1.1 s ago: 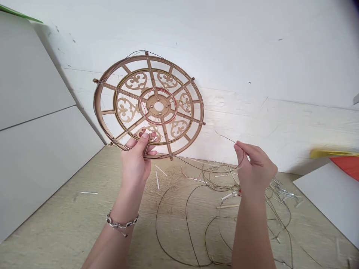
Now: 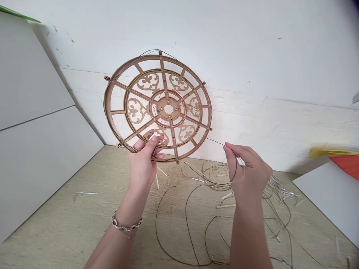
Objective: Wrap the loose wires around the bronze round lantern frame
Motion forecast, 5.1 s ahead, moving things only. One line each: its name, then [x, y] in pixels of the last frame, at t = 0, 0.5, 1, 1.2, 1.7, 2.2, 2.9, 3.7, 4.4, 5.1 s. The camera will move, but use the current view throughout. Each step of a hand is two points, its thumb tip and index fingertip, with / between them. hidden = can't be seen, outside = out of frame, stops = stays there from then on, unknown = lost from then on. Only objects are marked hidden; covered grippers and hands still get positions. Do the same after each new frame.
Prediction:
bronze round lantern frame: [164, 108] [174, 111] [174, 113] [176, 114] [177, 114] [174, 113] [170, 110] [170, 110] [174, 114] [177, 116]
thin olive-gold wire: [229, 182] [224, 183] [234, 174] [238, 176] [239, 176] [224, 167] [209, 151] [205, 152] [210, 151] [210, 153]
left hand: [157, 137]/[156, 133] [164, 139]/[163, 136] [164, 139]/[162, 138] [165, 139]/[163, 139] [166, 140]/[165, 138] [164, 139]/[162, 137] [160, 137]/[158, 135] [160, 138]/[158, 135] [164, 140]/[162, 138] [166, 139]/[164, 137]
right hand: [228, 149]/[224, 145] [213, 149]/[208, 146] [215, 145]/[207, 145] [215, 145]/[208, 147] [216, 145]/[209, 146] [218, 150]/[218, 143] [210, 148]/[206, 157] [208, 150]/[206, 160] [214, 153]/[212, 141] [220, 156]/[216, 154]

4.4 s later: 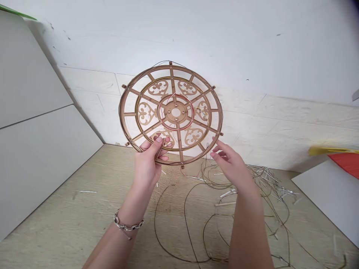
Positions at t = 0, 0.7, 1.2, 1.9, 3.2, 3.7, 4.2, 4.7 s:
bronze round lantern frame: [174, 113] [177, 114] [177, 117] [175, 117] [176, 117] [181, 132] [186, 136] [192, 130]
thin olive-gold wire: [210, 149] [210, 152] [194, 160] [189, 158] [196, 158] hidden hidden hidden
left hand: [164, 139]/[162, 137] [166, 138]/[164, 136] [167, 140]/[166, 137] [167, 139]/[165, 137] [167, 140]/[165, 136] [159, 144]/[160, 141] [163, 146]/[163, 145] [145, 136]/[162, 138]
right hand: [213, 152]/[212, 140] [220, 155]/[216, 152] [194, 163]/[191, 165] [185, 163]/[182, 166] [201, 153]/[195, 162] [232, 141]/[224, 140] [218, 143]/[215, 142] [226, 141]/[223, 140]

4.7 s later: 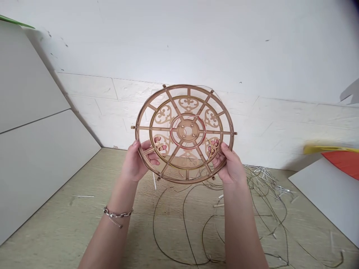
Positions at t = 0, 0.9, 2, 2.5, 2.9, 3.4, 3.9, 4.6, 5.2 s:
bronze round lantern frame: [186, 132] [182, 119] [170, 119] [172, 120] [174, 121] [177, 123] [174, 123] [176, 124] [177, 125]
left hand: [140, 139]/[158, 141] [170, 151]/[171, 145] [161, 143]/[161, 142] [164, 144]/[163, 143] [166, 145]/[165, 143] [168, 147]/[166, 144] [166, 146]/[165, 143] [167, 146]/[167, 143] [169, 147]/[168, 144]
right hand: [220, 142]/[217, 141] [212, 145]/[213, 143] unknown

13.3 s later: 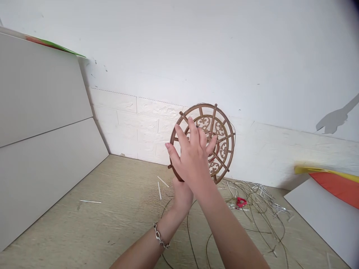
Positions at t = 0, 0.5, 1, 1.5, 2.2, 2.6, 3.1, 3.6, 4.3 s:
bronze round lantern frame: hidden [203, 146] [186, 133] [184, 134] [176, 130] [182, 135] [184, 135] [185, 138] [190, 147]
thin olive-gold wire: hidden hidden [190, 174] [198, 169] [196, 174] [199, 169] [196, 173] [210, 168] hidden
right hand: [169, 144]/[175, 127] [197, 144]/[199, 128] [193, 176]/[190, 179] [202, 173]/[198, 173] [206, 174]/[208, 179] [204, 172]/[199, 174] [197, 173]/[199, 175] [214, 168]/[216, 168] [213, 160]/[210, 159]

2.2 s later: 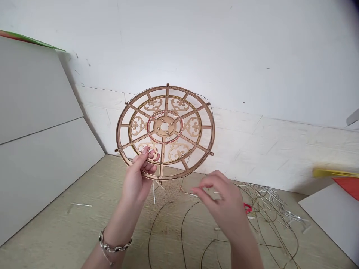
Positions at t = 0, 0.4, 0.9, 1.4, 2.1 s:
bronze round lantern frame: [165, 130] [172, 136] [173, 136] [174, 139] [183, 149]
thin olive-gold wire: [185, 183] [189, 177] [185, 182] [202, 176] hidden
left hand: [148, 152]/[148, 149] [154, 153]/[154, 150] [152, 152]/[153, 150] [150, 152]/[152, 150] [161, 157]/[162, 155]
right hand: [197, 183]/[200, 188] [195, 181]/[189, 182] [187, 182]/[189, 184] [207, 177]/[210, 177] [209, 165]/[206, 162]

